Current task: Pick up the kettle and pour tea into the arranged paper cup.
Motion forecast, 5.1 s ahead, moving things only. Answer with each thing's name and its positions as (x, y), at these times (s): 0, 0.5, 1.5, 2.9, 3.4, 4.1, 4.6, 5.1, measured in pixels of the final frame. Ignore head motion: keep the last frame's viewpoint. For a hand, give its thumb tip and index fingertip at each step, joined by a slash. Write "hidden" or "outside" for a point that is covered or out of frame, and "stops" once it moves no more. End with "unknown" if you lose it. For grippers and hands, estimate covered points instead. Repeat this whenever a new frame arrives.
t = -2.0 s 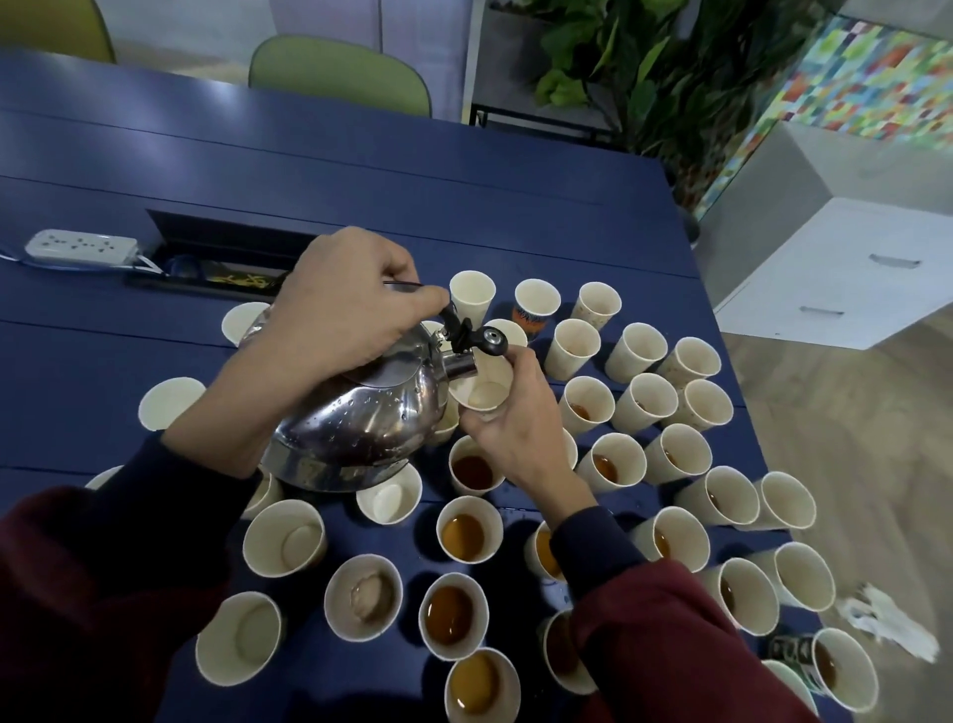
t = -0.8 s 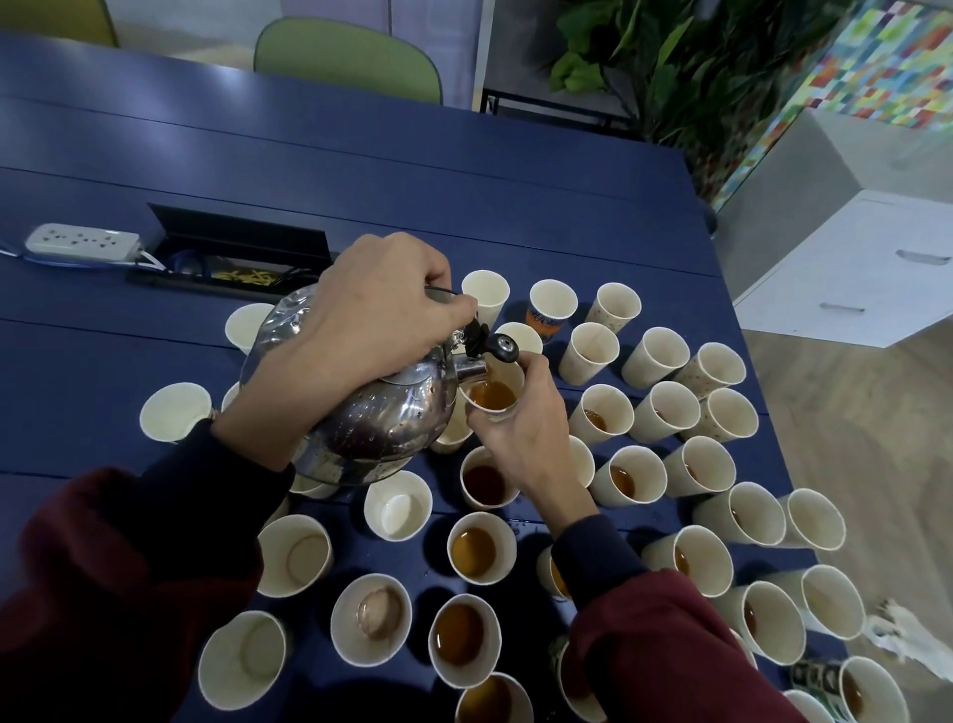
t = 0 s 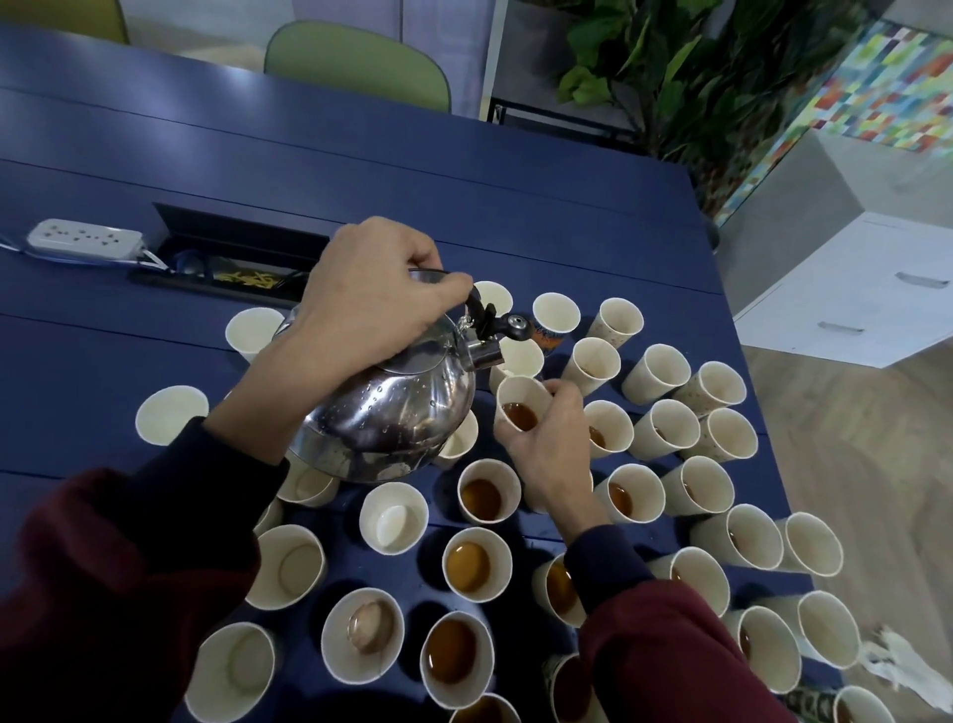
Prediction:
stainless steel kettle: (387, 391) (392, 371) (383, 373) (371, 386) (372, 347) (393, 340) (391, 340) (384, 417)
white paper cup: (523, 405) (504, 424) stops
white paper cup: (517, 362) (517, 362) (509, 350) (500, 360) (510, 339) (502, 361) stops
orange and blue paper cup: (552, 321) (552, 321) (552, 321) (552, 321) (552, 321) (546, 318) (538, 313) (522, 400)
left hand: (468, 271)/(441, 295) (460, 252)/(437, 280) (442, 241)/(431, 272) (448, 243)/(432, 273) (426, 214)/(416, 245) (444, 223)/(434, 251) (454, 217)/(441, 248) (500, 282)/(468, 308)
right hand: (500, 418)/(541, 389) (500, 389)/(538, 366) (475, 365)/(522, 316) (456, 377)/(505, 332) (489, 357)/(520, 324) (535, 342)/(562, 291) (527, 338)/(547, 284) (491, 418)/(517, 363)

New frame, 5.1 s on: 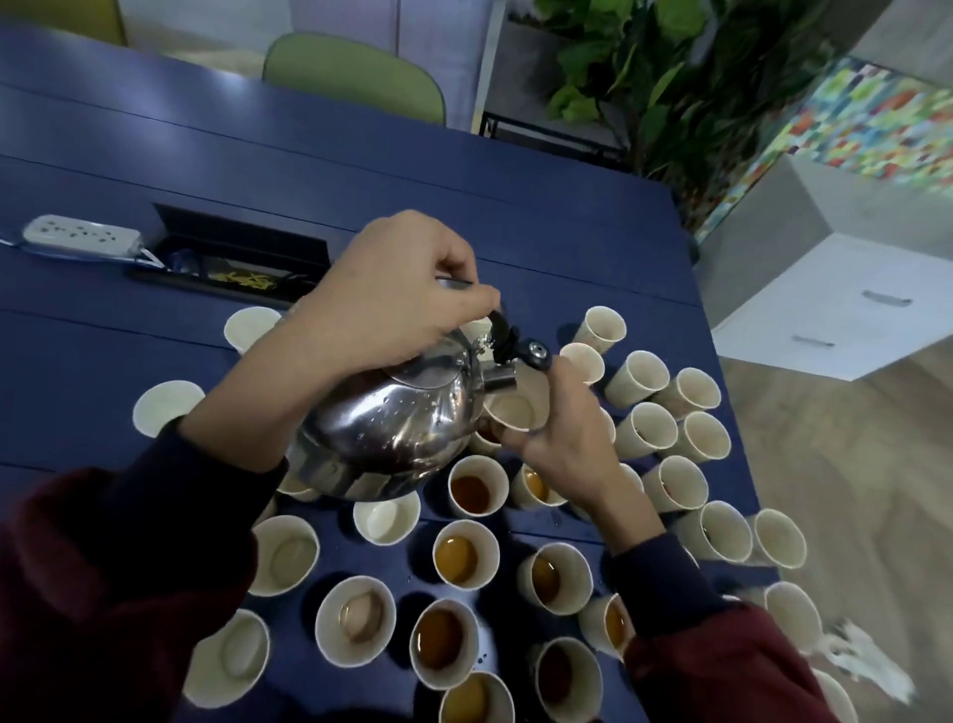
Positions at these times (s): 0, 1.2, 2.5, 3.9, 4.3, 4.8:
stainless steel kettle: (390, 410) (459, 442) (436, 347) (261, 473) (73, 483) outside
orange and blue paper cup: (515, 400) (553, 424) (527, 333) stops
white paper cup: (489, 307) (489, 307) (489, 307) (426, 392) (327, 414) (269, 426)
left hand: (500, 288)/(470, 311) (554, 327)/(533, 347) (458, 225)/(451, 255) (313, 291)/(301, 327) (199, 316)/(174, 347) (139, 321)/(113, 343)
right hand: (486, 417)/(511, 365) (520, 440)/(543, 392) (510, 337)/(532, 294) (390, 426)/(411, 368) (291, 441)/(319, 378) (235, 460)/(264, 401)

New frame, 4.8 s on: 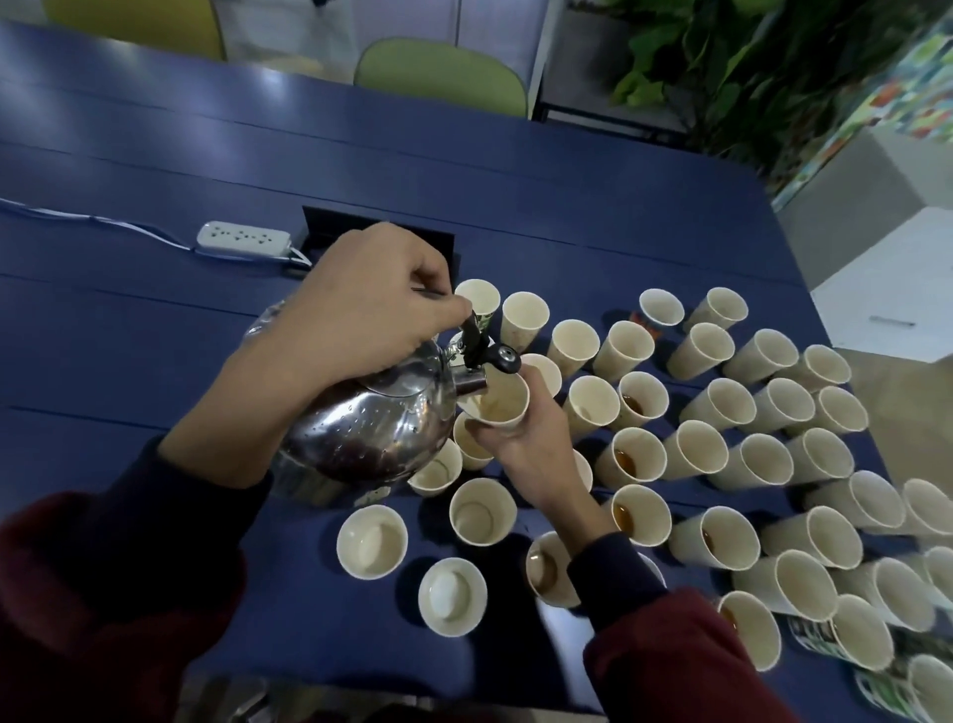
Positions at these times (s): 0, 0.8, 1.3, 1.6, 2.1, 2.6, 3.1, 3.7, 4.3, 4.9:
stainless steel kettle: (368, 417) (423, 388) (475, 316) (482, 284) (482, 280) (559, 295) (665, 332) (712, 317) (732, 320) (736, 338)
white paper cup: (494, 395) (528, 382) (584, 305) (595, 274) (568, 292) hidden hidden (574, 292) stops
white paper cup: (572, 346) (572, 346) (572, 346) (572, 346) (572, 346) hidden hidden (579, 343) (600, 327) (606, 324)
left hand: (469, 298)/(449, 317) (517, 278)/(498, 296) (517, 190)/(504, 221) (521, 172)/(508, 201) (513, 179)/(502, 207) (613, 145)/(593, 226) (720, 177)/(705, 257) (562, 362)/(573, 315) (609, 344)/(594, 306) (616, 347)/(603, 298)
right hand: (472, 424)/(494, 372) (502, 405)/(527, 356) (561, 315)/(587, 295) (582, 278)/(600, 264) (556, 298)/(582, 272) (591, 218)/(568, 258) (682, 264)/(667, 269) (736, 233)/(732, 261) (724, 230)/(743, 259) (707, 244)/(722, 269)

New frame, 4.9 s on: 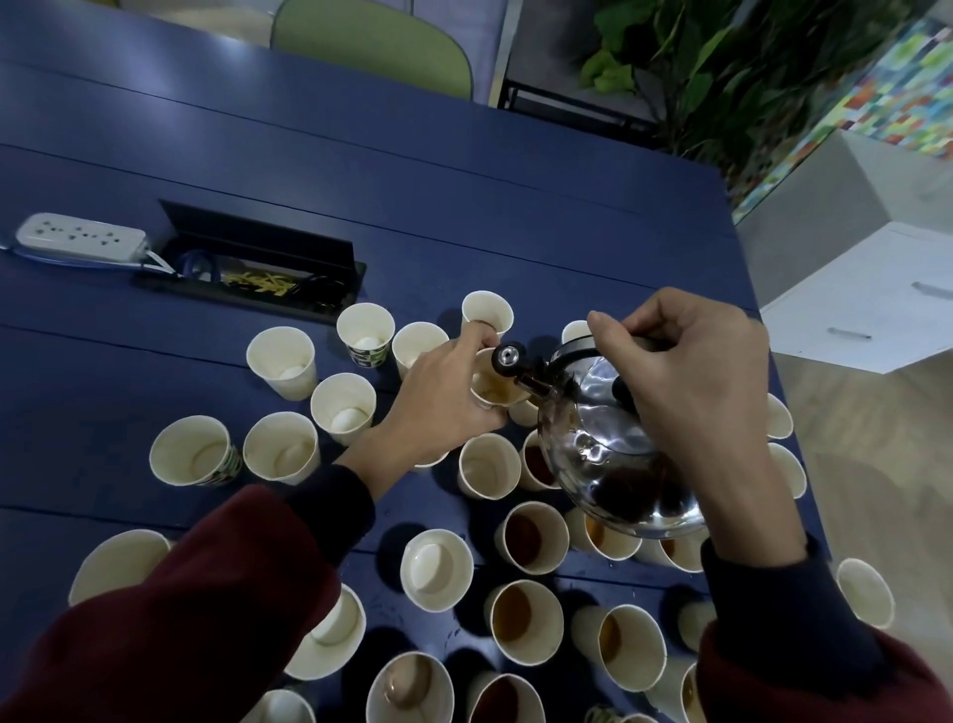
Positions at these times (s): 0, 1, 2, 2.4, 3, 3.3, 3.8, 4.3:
stainless steel kettle: (625, 440) (612, 445) (631, 556) (632, 570) (626, 579) (626, 582) (591, 585) outside
white paper cup: (499, 377) (500, 388) (480, 395) stops
left hand: (506, 409)/(494, 347) (499, 409)/(490, 365) (488, 498)/(492, 428) (493, 503)/(493, 434) (498, 507)/(491, 436) (498, 507)/(491, 435) (484, 486)/(466, 438) (451, 631)/(429, 533)
right hand: (598, 307)/(617, 342) (639, 308)/(649, 360) (657, 438)/(663, 471) (630, 449)/(642, 483) (617, 452)/(626, 483) (618, 452)/(628, 487) (615, 458)/(622, 489) (664, 646)/(673, 613)

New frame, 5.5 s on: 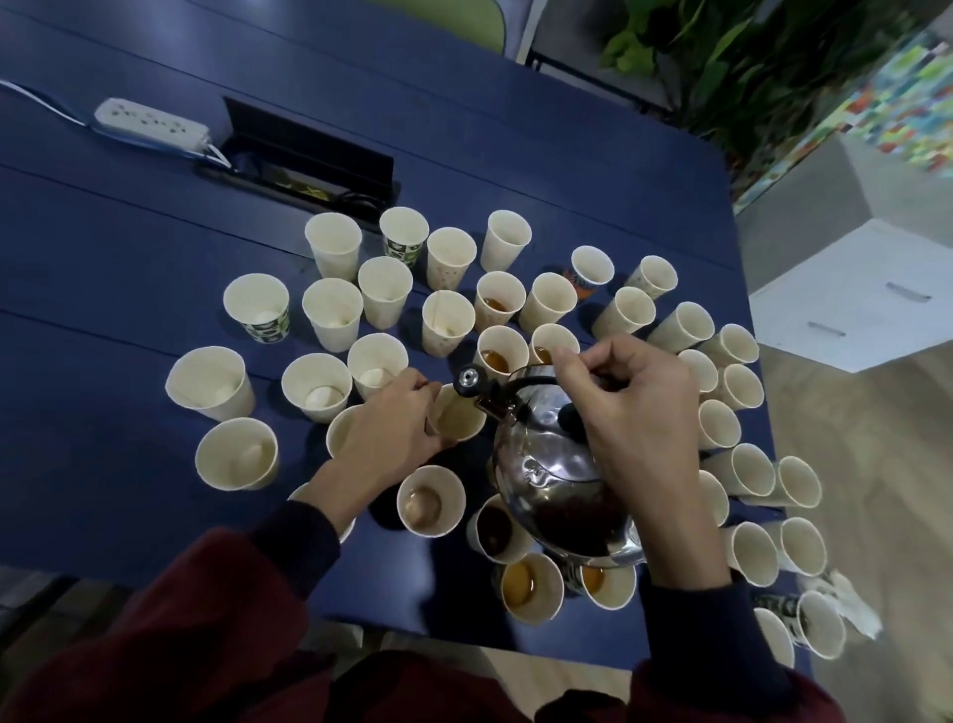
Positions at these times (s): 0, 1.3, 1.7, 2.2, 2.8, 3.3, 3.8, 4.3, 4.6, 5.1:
stainless steel kettle: (570, 465) (564, 529) (579, 614) (582, 638) (590, 643) (576, 636) (511, 612) (398, 644) (374, 660) (338, 689)
white paper cup: (331, 514) (331, 514) (331, 514) (331, 514) (331, 514) (331, 514) (331, 514) (319, 518) (317, 519) (311, 523)
left hand: (459, 438)/(442, 402) (456, 495)/(434, 437) (443, 543)/(421, 480) (453, 541)/(428, 478) (454, 535)/(431, 468) (456, 537)/(431, 468) (372, 540)/(306, 476) (334, 565)/(290, 486) (330, 555)/(298, 495) (324, 559)/(300, 497)
right hand: (557, 347)/(574, 385) (608, 395)/(615, 452) (571, 474)/(592, 526) (559, 491)/(576, 535) (570, 490)/(580, 529) (564, 480)/(582, 530) (541, 467)/(557, 527) (383, 491)/(406, 542) (351, 506)/(368, 546) (334, 523)/(346, 561)

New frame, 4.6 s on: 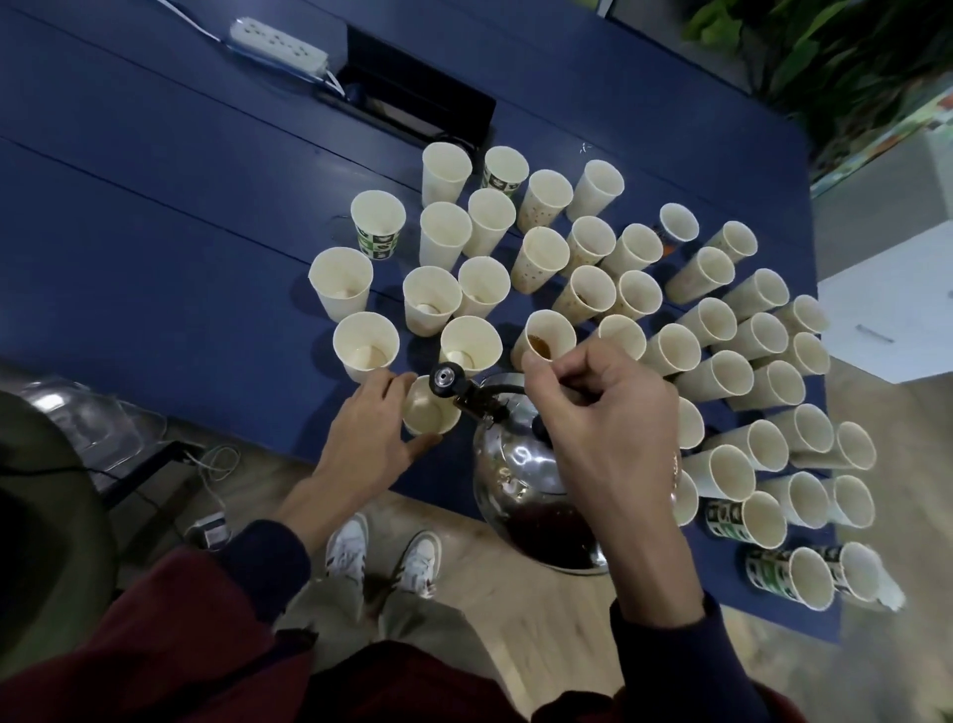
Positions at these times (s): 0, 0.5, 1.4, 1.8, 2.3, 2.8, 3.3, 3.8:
stainless steel kettle: (546, 473) (525, 483) (565, 413) (598, 371) (593, 369) (589, 369) (581, 378) (673, 286)
left hand: (440, 437)/(415, 383) (437, 438)/(418, 384) (472, 375)/(448, 328) (483, 372)/(456, 328) (484, 370)/(456, 322) (484, 369)/(455, 316) (488, 363)/(457, 321) (535, 269)/(519, 245)
right hand: (532, 352)/(544, 386) (527, 357)/(531, 391) (655, 283)/(653, 334) (633, 251)/(644, 296) (593, 256)/(606, 294) (588, 256)/(600, 294) (626, 267)/(634, 312) (767, 169)/(753, 218)

